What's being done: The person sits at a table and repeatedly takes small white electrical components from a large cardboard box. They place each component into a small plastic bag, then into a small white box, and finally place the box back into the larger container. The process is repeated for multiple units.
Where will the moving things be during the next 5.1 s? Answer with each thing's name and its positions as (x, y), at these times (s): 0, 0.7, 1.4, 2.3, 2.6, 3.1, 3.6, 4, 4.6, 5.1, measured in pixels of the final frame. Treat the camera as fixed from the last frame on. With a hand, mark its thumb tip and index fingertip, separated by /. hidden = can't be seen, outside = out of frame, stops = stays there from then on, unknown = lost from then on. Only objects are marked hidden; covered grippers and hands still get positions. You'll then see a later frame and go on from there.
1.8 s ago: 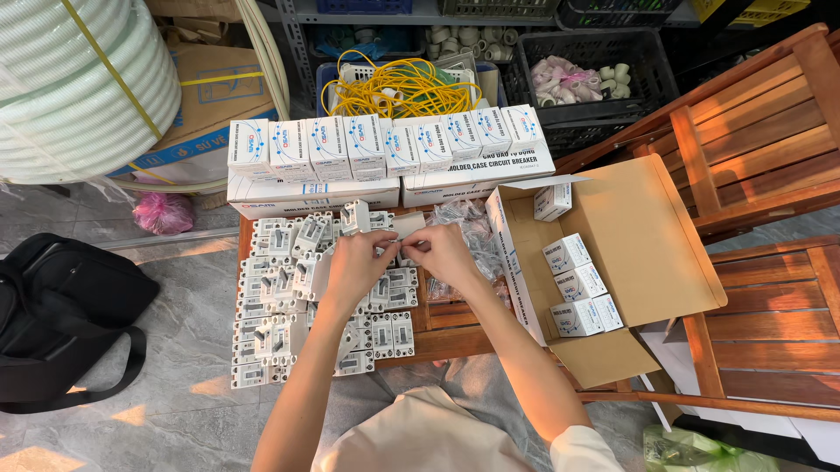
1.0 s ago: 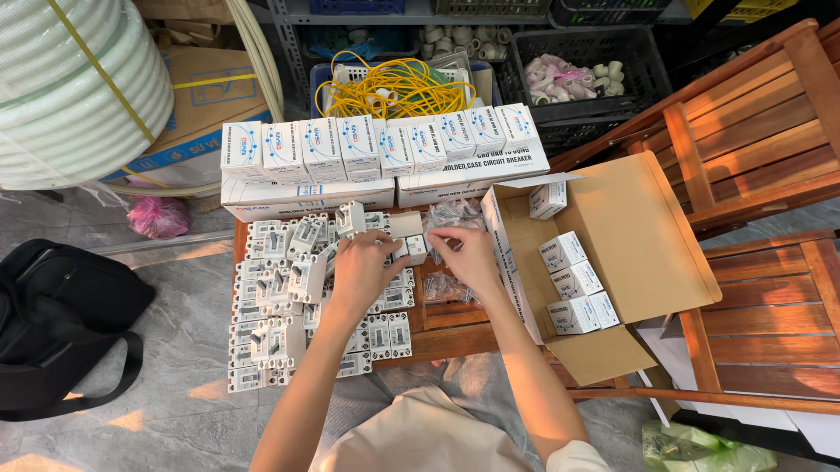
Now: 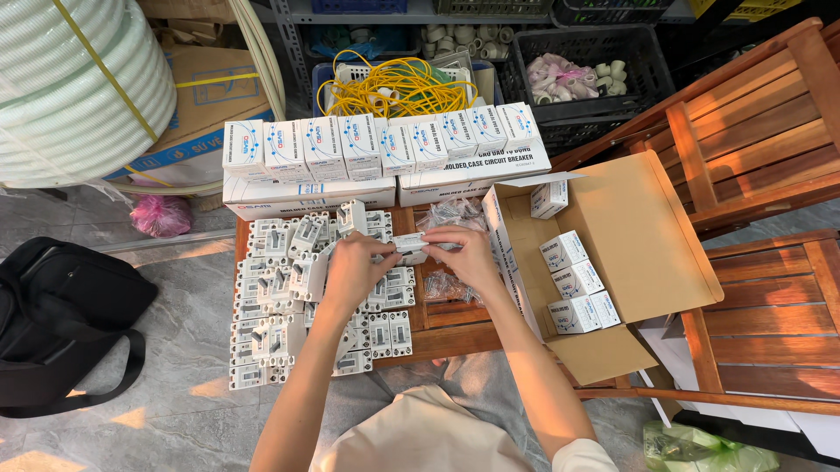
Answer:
small white product box: (409, 246) (410, 247) (409, 248) (419, 236) (425, 195) (393, 140) stops
small white product box: (549, 199) (549, 199) (549, 199) (549, 199) (549, 199) (549, 199) (549, 199) (549, 199) (557, 200) (476, 214)
left hand: (395, 256)/(396, 249) (393, 254)/(400, 255) (391, 257)/(393, 263) (411, 266)/(412, 222) (390, 251)/(392, 233) (394, 257)/(398, 253) (393, 262)/(395, 259) (396, 265)/(399, 261) (394, 269)/(399, 264) (408, 255)/(414, 238)
right hand: (426, 249)/(424, 236) (427, 251)/(423, 240) (429, 258)/(423, 252) (435, 250)/(438, 237) (441, 213)/(446, 202) (404, 147)/(413, 144) (428, 153)/(438, 149) (566, 189)/(583, 195) (547, 210)/(604, 183) (482, 233)/(493, 206)

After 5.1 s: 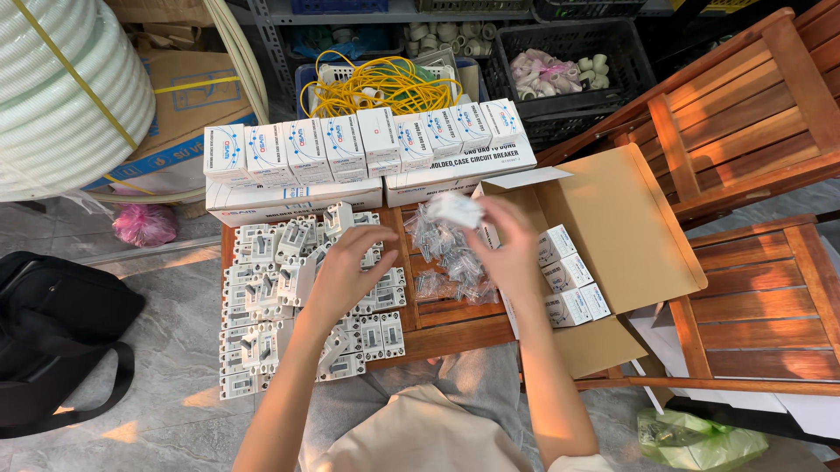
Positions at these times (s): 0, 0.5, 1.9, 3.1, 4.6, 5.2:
small white product box: (455, 211) (409, 245) (418, 246) (406, 244) (408, 243) hidden
white circuit breaker: (339, 219) (339, 219) (339, 219) (339, 219) (342, 211) (404, 239)
left hand: (392, 254)/(398, 237) (396, 251)/(397, 254) (398, 255)/(403, 247) (385, 250)/(401, 229) (350, 223)/(311, 195) (423, 258)/(396, 224)
right hand: (466, 229)/(476, 202) (419, 256)/(411, 228) (417, 255)/(411, 223) (412, 252)/(416, 233) (447, 236)/(448, 220) (422, 227)/(412, 213)

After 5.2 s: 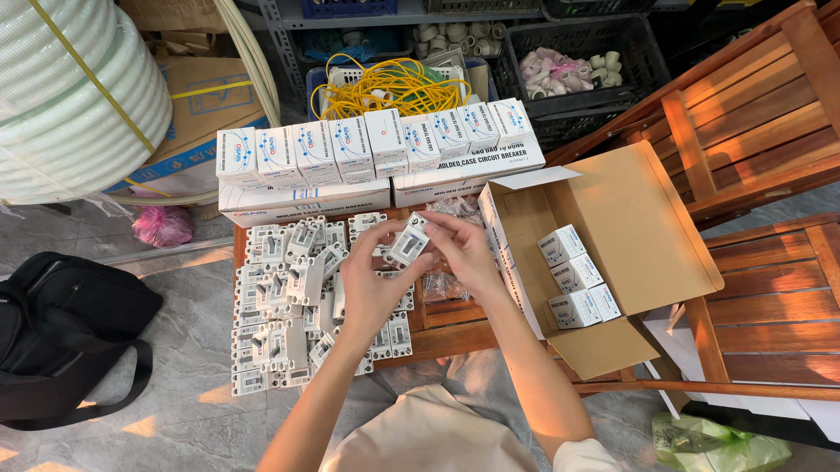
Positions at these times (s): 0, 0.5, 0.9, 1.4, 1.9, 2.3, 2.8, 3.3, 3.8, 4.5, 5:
white circuit breaker: (411, 240) (408, 241) (420, 239) (435, 236) (427, 235) (428, 236) (424, 240) (421, 246) stops
small clear plastic bag of screws: hidden hidden hidden hidden hidden hidden hidden hidden (462, 228) (458, 219) (427, 242)
left hand: (429, 258)/(402, 225) (413, 244)/(406, 222) (439, 276)/(413, 218) (412, 270)/(407, 239) (402, 264)/(403, 242) (403, 268)/(403, 242) (406, 269)/(406, 240) (406, 270)/(405, 240) (396, 272)/(400, 240) (415, 253)/(412, 237) (419, 247)/(417, 235)
right hand: (429, 228)/(419, 214) (423, 235)/(417, 219) (440, 223)/(428, 213) (456, 226)/(452, 220) (443, 231)/(446, 221) (439, 233)/(445, 223) (424, 244)/(429, 230) (421, 249)/(423, 251) (454, 226)/(465, 215) (462, 211)/(464, 209) (438, 246)/(429, 235)

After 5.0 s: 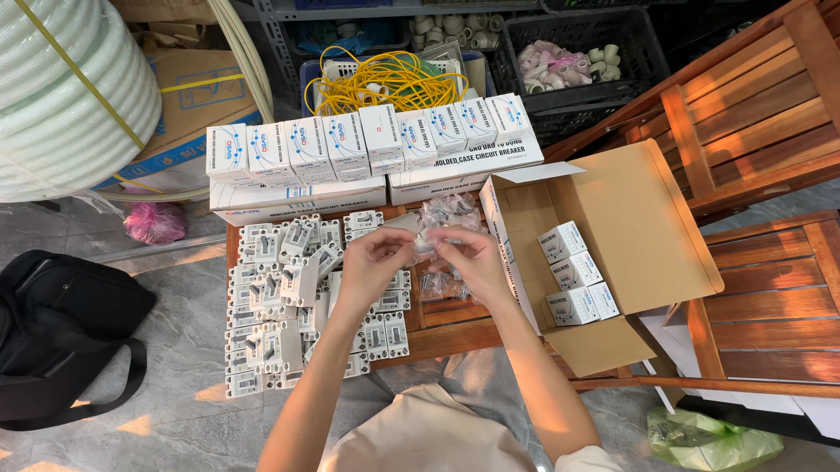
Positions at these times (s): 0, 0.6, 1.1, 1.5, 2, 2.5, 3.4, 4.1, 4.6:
small white product box: (406, 232) (406, 232) (406, 232) (400, 239) (400, 237) (410, 244) (407, 252) stops
small clear plastic bag of screws: (424, 243) (417, 248) (401, 231) (395, 247) hidden hidden hidden hidden hidden
left hand: (416, 247)/(414, 235) (417, 254)/(416, 238) (379, 234)/(378, 230) (384, 246)/(384, 246) (386, 246)/(389, 244) (401, 257)/(406, 253) (406, 260)/(404, 253) (392, 257)/(401, 256) (395, 258)/(397, 260)
right hand: (435, 247)/(426, 235) (425, 251)/(422, 240) (424, 241)/(418, 231) (408, 248)/(403, 242) (399, 250)/(400, 250) (436, 240)/(438, 219) (422, 254)/(418, 237) (424, 258)/(419, 244) (424, 255)/(420, 244)

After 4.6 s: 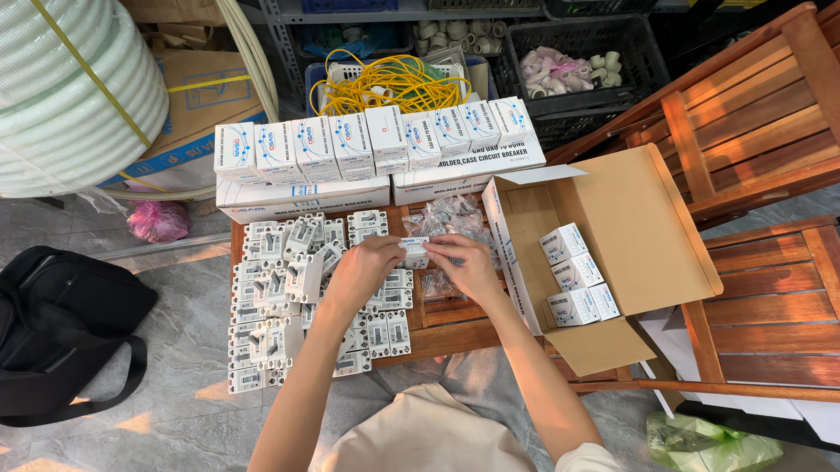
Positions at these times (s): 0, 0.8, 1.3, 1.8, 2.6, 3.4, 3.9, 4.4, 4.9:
small white product box: (413, 252) (413, 252) (413, 252) (412, 253) (409, 254) (423, 141) (418, 130) stops
left hand: (398, 258)/(400, 260) (396, 260)/(401, 261) (395, 264)/(399, 264) (397, 265)/(398, 259) (403, 271)/(400, 245) (394, 269)/(394, 255) stops
right hand: (427, 255)/(423, 244) (428, 256)/(423, 248) (426, 259)/(418, 254) (420, 262)/(417, 257) (420, 254)/(415, 239) (440, 165)/(436, 150) (436, 154)/(433, 132) (524, 229)/(531, 217) (550, 251)/(571, 234)

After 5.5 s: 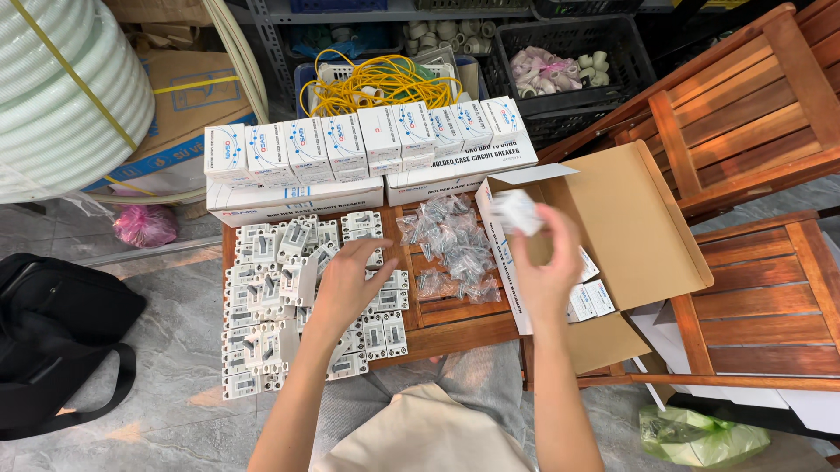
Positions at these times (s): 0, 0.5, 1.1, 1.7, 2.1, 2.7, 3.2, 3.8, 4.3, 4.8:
small white product box: (517, 212) (408, 243) (409, 242) (409, 244) (417, 248) (410, 250) stops
left hand: (393, 262)/(392, 244) (402, 257)/(408, 229) (397, 250)/(409, 237) (400, 257)/(402, 242) (402, 268)/(403, 256) (399, 256)/(420, 245) (398, 262)/(419, 248) (394, 220)/(410, 215) (405, 248)/(402, 237) (380, 250)/(400, 224)
right hand: (520, 231)/(540, 205) (417, 255)/(417, 221) (409, 256)/(413, 227) (405, 260)/(410, 234) (402, 265)/(409, 247) (402, 266)/(410, 245) (404, 265)/(411, 244) (404, 268)/(409, 239) (395, 276)/(415, 232) (424, 248)/(427, 233)

